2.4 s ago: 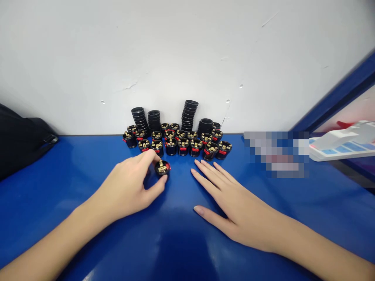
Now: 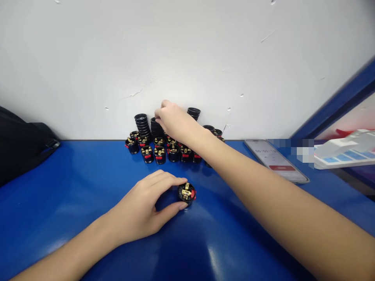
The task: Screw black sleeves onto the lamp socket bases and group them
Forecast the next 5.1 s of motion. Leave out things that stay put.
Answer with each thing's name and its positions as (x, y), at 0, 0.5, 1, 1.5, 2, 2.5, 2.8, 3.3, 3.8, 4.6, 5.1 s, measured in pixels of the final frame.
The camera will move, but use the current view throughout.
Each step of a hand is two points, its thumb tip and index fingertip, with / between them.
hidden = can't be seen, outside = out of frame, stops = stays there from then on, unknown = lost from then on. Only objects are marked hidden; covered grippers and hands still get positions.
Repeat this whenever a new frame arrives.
black threaded sleeve ring: (155, 120) (154, 121) (154, 116) (155, 112) (198, 156) (210, 176) (206, 184) (205, 188) stops
left hand: (183, 202)/(189, 185) (183, 202)/(189, 183) (183, 202)/(189, 183) (183, 201)/(190, 183) (183, 201)/(190, 183) (183, 199)/(191, 182) (187, 203)/(195, 177) (187, 196)/(187, 177) (192, 196)/(190, 183) (191, 204)/(190, 187) (187, 194)/(190, 176)

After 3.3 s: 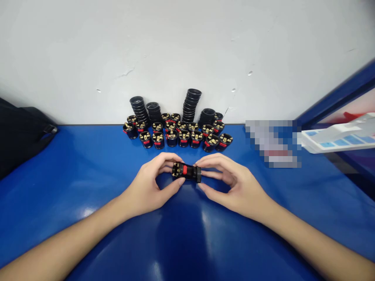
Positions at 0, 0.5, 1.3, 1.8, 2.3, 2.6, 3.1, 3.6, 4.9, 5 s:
left hand: (182, 180)/(184, 163) (187, 180)/(186, 168) (186, 186)/(186, 173) (182, 178)/(186, 163) (186, 186)/(187, 171) (183, 184)/(187, 171) (182, 180)/(182, 160) (181, 175)/(182, 157) (188, 190)/(182, 155) (185, 181)/(181, 154)

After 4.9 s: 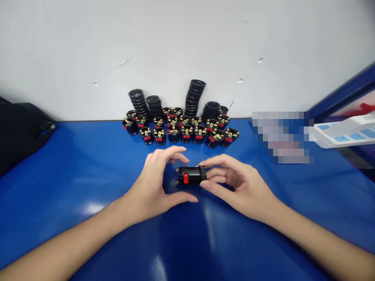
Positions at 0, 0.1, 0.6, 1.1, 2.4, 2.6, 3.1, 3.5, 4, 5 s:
left hand: (192, 188)/(185, 151) (188, 178)/(185, 150) (188, 185)/(184, 153) (186, 180)/(183, 152) (188, 182)/(183, 153) (195, 192)/(187, 154) (189, 185)/(188, 157) (186, 178)/(186, 155) (189, 182)/(189, 163) (187, 177)/(193, 171)
right hand: (200, 183)/(201, 169) (199, 186)/(200, 169) (200, 182)/(202, 168) (200, 184)/(201, 168) (200, 183)/(201, 169) (200, 184)/(200, 170) (200, 184)/(201, 169) (200, 186)/(200, 170) (202, 184)/(202, 168) (202, 191)/(199, 170)

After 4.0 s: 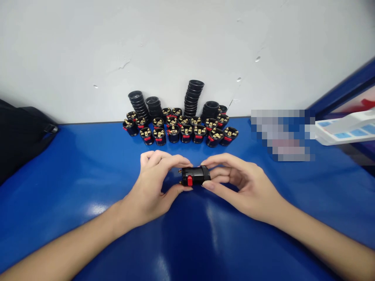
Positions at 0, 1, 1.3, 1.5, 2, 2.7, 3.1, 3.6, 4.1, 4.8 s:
black lamp socket base with red switch: (191, 176) (190, 177) (196, 176) (199, 177) (198, 179) (197, 179) (197, 179) (202, 170) (199, 176) (199, 174)
black threaded sleeve ring: (206, 174) (204, 176) (198, 182) (197, 184) (193, 185) (193, 185) (193, 185) (202, 178) (211, 179) (212, 173)
black domed socket cap: (135, 94) (135, 94) (135, 94) (135, 94) (135, 94) (133, 88) (172, 151) (180, 170) (183, 174) (183, 173)
left hand: (189, 182)/(188, 162) (187, 177)/(193, 170) (189, 183)/(194, 161) (187, 182)/(193, 158) (137, 97)/(136, 90) (130, 92)/(133, 95) (168, 156)/(172, 158) (182, 178)/(180, 158) (188, 175)/(191, 170) (191, 182)/(192, 166)
right hand: (202, 183)/(202, 168) (202, 190)/(198, 169) (201, 183)/(196, 171) (200, 185)/(195, 174) (198, 186)/(194, 176) (198, 187)/(194, 178) (198, 187)/(193, 173) (204, 179)/(199, 168) (207, 182)/(198, 170) (205, 181)/(201, 164)

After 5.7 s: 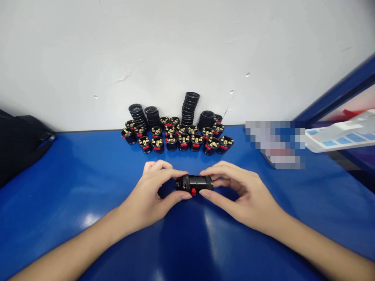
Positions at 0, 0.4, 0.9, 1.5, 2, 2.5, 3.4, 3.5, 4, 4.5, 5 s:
black lamp socket base with red switch: (197, 185) (199, 188) (196, 186) (198, 190) (190, 187) (116, 160) (116, 127) stops
black threaded sleeve ring: (209, 183) (210, 186) (207, 185) (209, 189) (197, 188) (120, 164) (118, 132) stops
black domed socket cap: (182, 183) (185, 188) (182, 186) (187, 192) (182, 188) (109, 157) (113, 123) stops
black lamp socket base with red switch: (128, 136) (128, 136) (128, 136) (128, 136) (128, 136) (128, 136) (128, 136) (128, 136) (135, 150) (181, 175) (183, 175)
left hand: (189, 192)/(189, 177) (186, 191)/(189, 180) (192, 197)/(191, 179) (186, 196)/(196, 184) (177, 193)/(192, 178) (116, 154)/(119, 156) (113, 124)/(122, 123) (117, 128)/(124, 122) (131, 152)/(136, 148) (180, 179)/(187, 173) (149, 112)/(152, 111)
right hand: (202, 190)/(200, 178) (200, 190)/(201, 182) (201, 191)/(200, 180) (199, 188)/(199, 183) (201, 189)/(190, 179) (201, 190)/(192, 186) (200, 195)/(192, 188) (200, 195)/(192, 187) (202, 196)/(191, 184) (199, 200)/(189, 172) (198, 201)/(188, 173)

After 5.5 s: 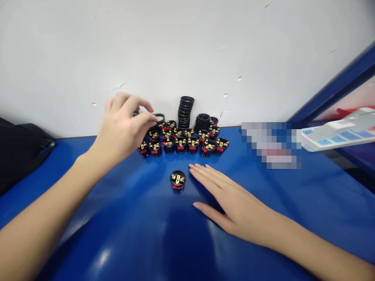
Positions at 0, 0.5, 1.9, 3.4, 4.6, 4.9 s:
black lamp socket base with red switch: (178, 180) (178, 180) (186, 185) (184, 189) (184, 185) (183, 185)
black threaded sleeve ring: (158, 118) (198, 184) (199, 185) (200, 188) (200, 183) (198, 183)
left hand: (153, 121)/(156, 125) (187, 188)/(195, 178) (192, 180)/(187, 188) (183, 194)/(195, 188) (185, 192)/(187, 173) (185, 189)/(186, 164)
right hand: (197, 202)/(187, 172) (200, 193)/(194, 185) (202, 193)/(199, 185) (197, 198)/(197, 183) (196, 193)/(198, 180) (195, 194)/(197, 180)

